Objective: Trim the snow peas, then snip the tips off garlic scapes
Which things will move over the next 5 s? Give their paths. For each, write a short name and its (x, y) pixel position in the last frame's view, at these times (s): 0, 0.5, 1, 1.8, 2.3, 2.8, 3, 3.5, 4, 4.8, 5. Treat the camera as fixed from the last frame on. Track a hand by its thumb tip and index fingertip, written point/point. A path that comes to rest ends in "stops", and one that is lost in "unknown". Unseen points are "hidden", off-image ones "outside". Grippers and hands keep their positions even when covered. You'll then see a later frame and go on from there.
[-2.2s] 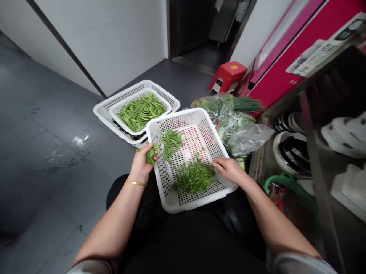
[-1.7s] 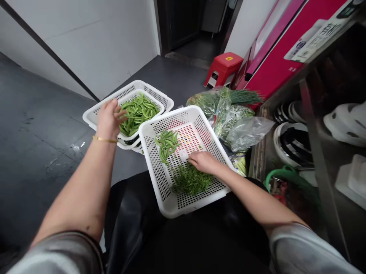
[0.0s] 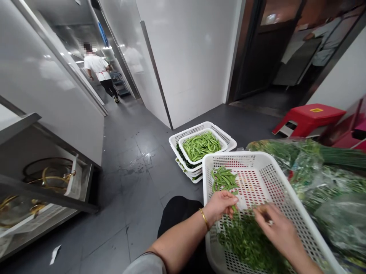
handful of green snow peas: (234, 209) (242, 212) (220, 183) (236, 205) (239, 208) (234, 200) (209, 176) (220, 182) (230, 216) (232, 204) (234, 201)
left hand: (239, 199)/(236, 200) (247, 208)/(243, 209) (224, 180)/(221, 181) (244, 198)/(237, 200) (246, 210)/(247, 212) (237, 189)/(237, 197) (211, 168)/(215, 172) (231, 183)/(229, 186) (240, 216)/(237, 218) (238, 198)/(230, 199) (239, 201)/(232, 203)
right hand: (257, 212)/(258, 215) (248, 211)/(250, 221) (247, 213)/(247, 216) (241, 210)/(242, 213) (278, 200)/(275, 200) (252, 200)/(247, 207) (248, 225)/(252, 225) (242, 212)/(245, 216) (246, 214)/(246, 222) (249, 215)/(247, 212) (248, 209)/(251, 219)

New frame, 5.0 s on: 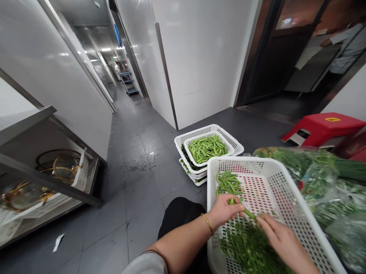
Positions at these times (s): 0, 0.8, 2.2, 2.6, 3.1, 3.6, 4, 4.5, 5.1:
handful of green snow peas: (242, 209) (224, 200) (233, 219) (238, 217) (239, 206) (242, 219) (235, 194) (227, 185) (239, 213)
left hand: (250, 209)/(240, 210) (230, 190)/(231, 192) (245, 216)/(243, 218) (245, 215)/(243, 217) (242, 198)/(235, 202) (253, 229)/(251, 229) (239, 188)/(236, 191) (239, 186)/(234, 187) (251, 216)/(250, 221)
right hand: (258, 218)/(260, 229) (250, 222)/(245, 210) (247, 213)/(252, 223) (244, 209)/(245, 214) (260, 216)/(259, 220) (253, 231)/(261, 243) (250, 204)/(249, 211) (252, 195)/(251, 195) (255, 211)/(257, 218)

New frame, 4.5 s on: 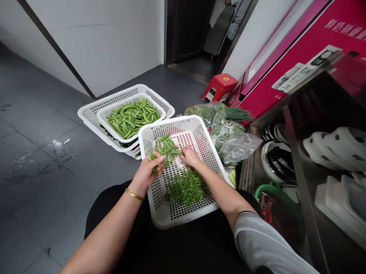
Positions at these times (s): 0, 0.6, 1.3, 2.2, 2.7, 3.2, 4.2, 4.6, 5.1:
handful of green snow peas: (153, 161) (167, 184) (170, 180) (179, 177) (141, 162) (150, 164) (164, 170) (164, 168) (161, 167)
left hand: (165, 158)/(161, 159) (176, 182)/(176, 186) (177, 174)/(176, 176) (187, 183)/(182, 185) (145, 152)/(145, 156) (164, 158)/(159, 162) (177, 168)/(171, 169) (177, 169)/(173, 170) (169, 167)/(166, 169)
right hand: (181, 155)/(181, 155) (179, 175)/(181, 179) (178, 172)/(181, 175) (182, 165)/(183, 170) (187, 184)/(187, 182) (169, 157)/(173, 160) (196, 171)/(197, 173) (184, 163)/(185, 171) (187, 173)/(190, 181)

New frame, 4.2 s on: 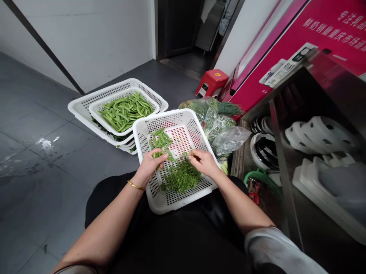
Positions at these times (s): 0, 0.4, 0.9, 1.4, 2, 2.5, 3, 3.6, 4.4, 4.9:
handful of green snow peas: (158, 158) (159, 156) (156, 155) (148, 154) (167, 163) (161, 165) (160, 161) (166, 168) (166, 163) (166, 168)
left hand: (170, 155)/(165, 157) (171, 156)/(167, 158) (164, 154)/(160, 157) (157, 147)/(153, 151) (177, 164)/(174, 164) (174, 162)/(173, 164) (171, 154)/(167, 157) (175, 167)/(175, 170) (177, 166)/(173, 167) (172, 173)/(168, 174)
right hand: (189, 158)/(189, 160) (178, 151)/(178, 159) (181, 160)/(183, 167) (165, 151)/(167, 150) (181, 159)/(183, 160) (184, 170)/(182, 166) (183, 158)/(185, 164) (178, 162)/(184, 167) (170, 176)/(174, 182) (178, 169)/(180, 176)

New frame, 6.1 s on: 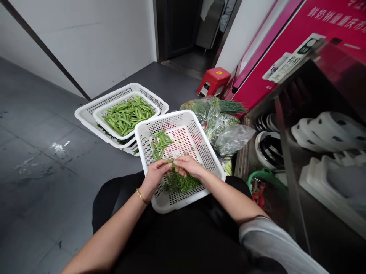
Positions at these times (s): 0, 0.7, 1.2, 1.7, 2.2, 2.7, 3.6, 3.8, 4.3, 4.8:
handful of green snow peas: (171, 163) (172, 193) (171, 189) (127, 165) (146, 168) (165, 190) (136, 171) (143, 170) (154, 172) (167, 183)
left hand: (172, 164)/(172, 161) (174, 189)/(176, 188) (172, 196)/(172, 201) (130, 156)/(137, 157) (157, 166)/(155, 169) (171, 188)/(168, 195) (139, 167)/(143, 169) (152, 168)/(155, 167) (164, 169)/(163, 173) (174, 177)/(171, 182)
right hand: (174, 162)/(175, 169) (182, 183)/(184, 189) (175, 189)/(178, 192) (179, 175)/(182, 174) (167, 165)/(169, 167) (192, 167)/(190, 171) (179, 171)/(184, 169) (164, 146)/(168, 146) (169, 178)/(171, 178) (174, 174)/(177, 177)

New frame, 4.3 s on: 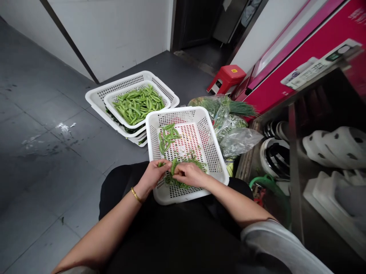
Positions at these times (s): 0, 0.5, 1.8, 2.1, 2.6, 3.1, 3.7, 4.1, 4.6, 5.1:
handful of green snow peas: (162, 165) (175, 177) (153, 164) (155, 162) (173, 173) (173, 181) (145, 162) (154, 161) (168, 167) (168, 168)
left hand: (173, 163)/(170, 168) (183, 173)/(179, 177) (157, 160)/(161, 160) (167, 160)/(166, 161) (180, 173)/(176, 176) (180, 182)/(180, 185) (149, 158)/(153, 157) (165, 163)/(163, 164) (178, 168)/(173, 170) (176, 163)/(175, 165)
right hand: (175, 172)/(177, 173) (182, 169)/(183, 173) (175, 144)/(176, 142) (173, 153)/(175, 152) (179, 186)/(185, 191) (192, 175)/(189, 172) (190, 177)/(189, 173) (171, 148)/(168, 147) (181, 170)/(185, 174) (181, 176)/(184, 179)

